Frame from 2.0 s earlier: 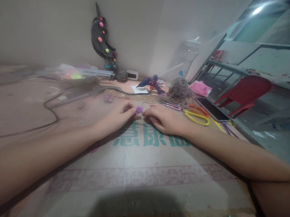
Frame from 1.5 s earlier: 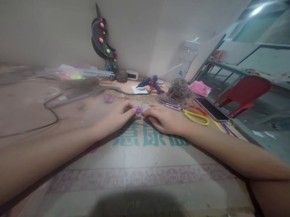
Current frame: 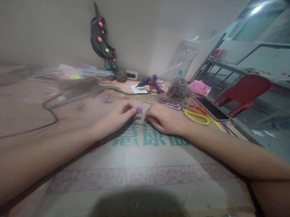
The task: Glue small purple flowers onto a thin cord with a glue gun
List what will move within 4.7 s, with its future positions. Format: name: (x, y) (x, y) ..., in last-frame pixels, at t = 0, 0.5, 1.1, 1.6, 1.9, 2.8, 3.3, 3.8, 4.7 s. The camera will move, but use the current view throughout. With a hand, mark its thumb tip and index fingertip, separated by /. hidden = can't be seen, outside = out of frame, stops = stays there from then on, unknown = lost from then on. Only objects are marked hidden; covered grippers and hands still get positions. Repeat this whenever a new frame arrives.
thin grey cord: (145, 103) (145, 103) (145, 103) (146, 103) (146, 103) (147, 109) (147, 111) (147, 108) (148, 108)
right hand: (149, 118)/(146, 121) (146, 119)/(143, 118) (154, 113)/(154, 123) (150, 113)/(149, 118) (149, 121)/(142, 117) (151, 115)/(151, 122) (153, 113)/(152, 119) (156, 109)/(153, 109) (151, 116)/(155, 116)

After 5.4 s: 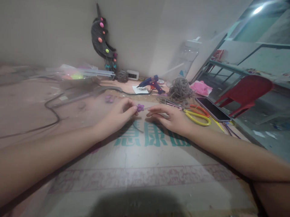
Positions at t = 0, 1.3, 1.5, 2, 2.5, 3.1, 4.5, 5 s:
small purple flower: (140, 107) (140, 108) (141, 108) (134, 119) hidden hidden (140, 110) (137, 106)
left hand: (138, 107)/(135, 111) (138, 107)/(136, 111) (138, 107)/(136, 111) (138, 107)/(135, 111) (138, 116)/(141, 114) (139, 114)/(140, 111) (138, 107)/(137, 112) (137, 104)/(136, 108)
right hand: (153, 115)/(148, 112) (158, 130)/(153, 133) (158, 118)/(152, 118) (148, 130)/(136, 132) (150, 124)/(140, 119) (149, 124)/(143, 122) (152, 125)/(141, 119) (151, 123)/(143, 123)

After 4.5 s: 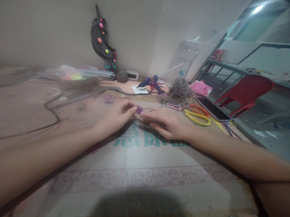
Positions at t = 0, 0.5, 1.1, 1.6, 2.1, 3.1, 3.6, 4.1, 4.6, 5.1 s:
small purple flower: (140, 110) (137, 107) (137, 106) (137, 106) (137, 107) (141, 109) (141, 111) (141, 114) (142, 119) (144, 118)
left hand: (138, 108)/(137, 112) (136, 104)/(135, 109) (136, 104)/(135, 109) (136, 104)/(135, 109) (136, 105)/(135, 109) (139, 108)/(137, 113) (140, 110)/(138, 113) (142, 112)/(141, 113) (139, 116)/(142, 120) (143, 118)/(143, 123)
right hand: (152, 125)/(141, 119) (151, 123)/(142, 123) (149, 121)/(143, 122) (148, 122)/(146, 124) (153, 119)/(151, 124) (153, 115)/(147, 114) (152, 116)/(146, 115) (153, 114)/(155, 117) (153, 116)/(152, 118) (153, 117)/(149, 120)

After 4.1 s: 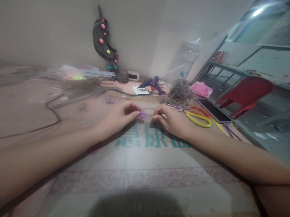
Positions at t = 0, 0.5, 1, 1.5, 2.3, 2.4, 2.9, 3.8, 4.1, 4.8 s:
small purple flower: (142, 115) (142, 120) (145, 119) (148, 118) (148, 117) (148, 117) (149, 117) (149, 119) (147, 117) (143, 112)
left hand: (143, 113)/(141, 114) (140, 117)/(143, 120) (144, 119)/(144, 123) (146, 125)/(148, 128) (146, 126)/(143, 128) (146, 127)/(142, 128) (146, 123)/(147, 126) (145, 124)/(148, 117) (145, 127)/(149, 122) (142, 112)/(141, 119)
right hand: (154, 115)/(156, 117) (153, 117)/(153, 119) (153, 118)/(149, 121) (151, 122)/(147, 123) (149, 123)/(147, 123) (150, 123)/(147, 123) (150, 122)/(147, 123) (153, 113)/(151, 118) (152, 115)/(150, 120) (153, 117)/(149, 118)

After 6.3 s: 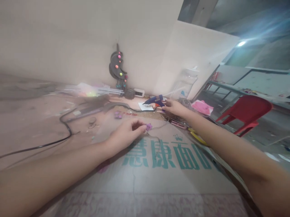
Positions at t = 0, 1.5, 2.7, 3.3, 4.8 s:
thin grey cord: (157, 128) (152, 129) (148, 130) stops
blue hot glue gun: (156, 100) (172, 123) (169, 126) stops
left hand: (148, 126)/(146, 130) (144, 124)/(142, 127) stops
right hand: (161, 108)/(162, 102) (165, 128)/(161, 130) (161, 129)/(163, 130) stops

